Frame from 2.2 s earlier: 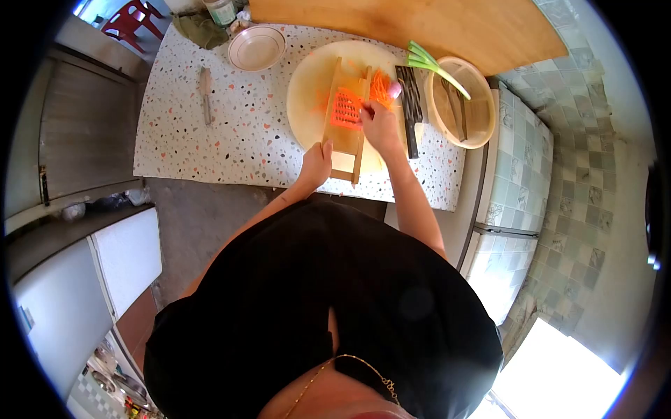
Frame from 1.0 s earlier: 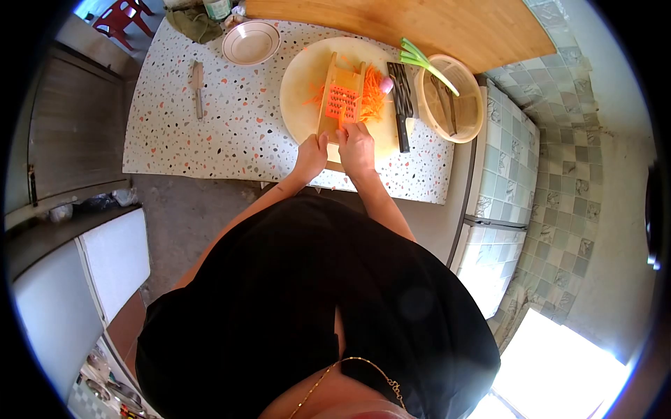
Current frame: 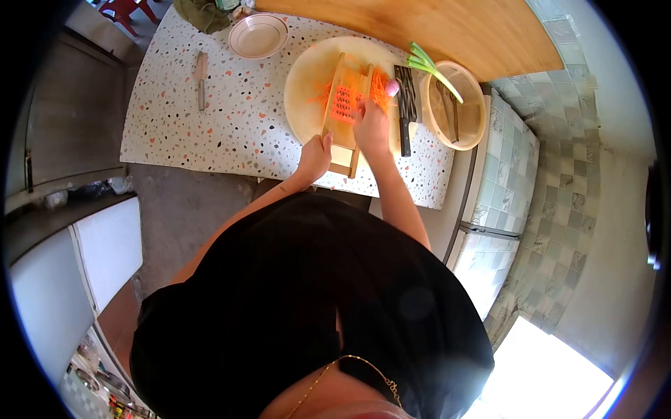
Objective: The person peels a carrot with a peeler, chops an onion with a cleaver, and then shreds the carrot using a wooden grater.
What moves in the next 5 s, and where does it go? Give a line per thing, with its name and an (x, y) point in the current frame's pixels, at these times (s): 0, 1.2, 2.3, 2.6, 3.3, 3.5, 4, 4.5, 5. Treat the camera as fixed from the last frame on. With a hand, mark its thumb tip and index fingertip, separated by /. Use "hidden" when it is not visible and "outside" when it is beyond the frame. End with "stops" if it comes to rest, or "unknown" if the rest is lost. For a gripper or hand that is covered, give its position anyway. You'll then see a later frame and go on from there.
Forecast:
wooden grater with orange blade plate: (345, 113) (345, 115) (339, 94) (347, 100) (347, 90) (340, 86) (344, 91) (363, 105) (366, 101)
carrot piece: (358, 107) (370, 105) (429, 155) (423, 149) (405, 138) (402, 135) hidden hidden hidden
left hand: (330, 132)/(324, 145) (327, 131)/(321, 145) (314, 111)/(314, 131) (327, 106)/(320, 126) (327, 116)/(331, 131) (324, 115)/(324, 128) (314, 114)/(329, 138) (333, 127)/(318, 139) (338, 131)/(321, 136)
right hand: (354, 103)/(361, 101) (366, 105)/(366, 106) (426, 162)/(426, 161) (420, 157)/(420, 157) (407, 149)/(406, 147) (406, 144)/(403, 141) (385, 130)/(379, 128) (393, 114)/(399, 105) (374, 87)/(377, 90)

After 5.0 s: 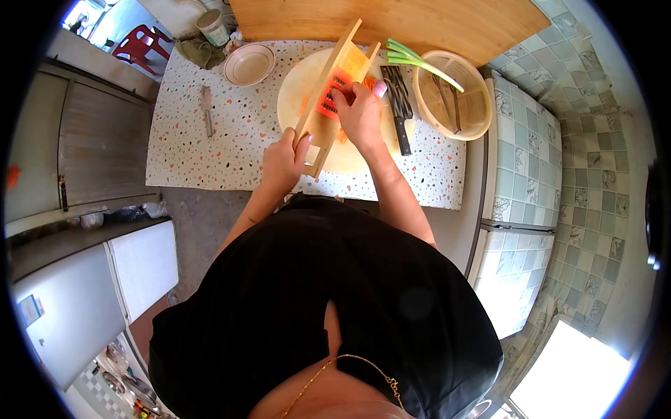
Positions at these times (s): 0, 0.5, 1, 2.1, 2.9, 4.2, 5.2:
wooden grater with orange blade plate: (331, 103) (333, 101) (322, 91) (319, 104) (322, 97) (327, 88) (310, 93)
left hand: (309, 136)/(296, 144) (308, 134)/(294, 140) (300, 133)/(285, 137) (308, 140)/(296, 133) (302, 122)/(294, 123) (311, 113)/(297, 117) (292, 115)/(287, 115)
right hand: (336, 88)/(343, 90) (337, 93)/(342, 94) (363, 112)/(366, 112) (322, 105)/(325, 105) (330, 94)/(332, 81) (334, 94)/(337, 89) (353, 93)/(373, 60)

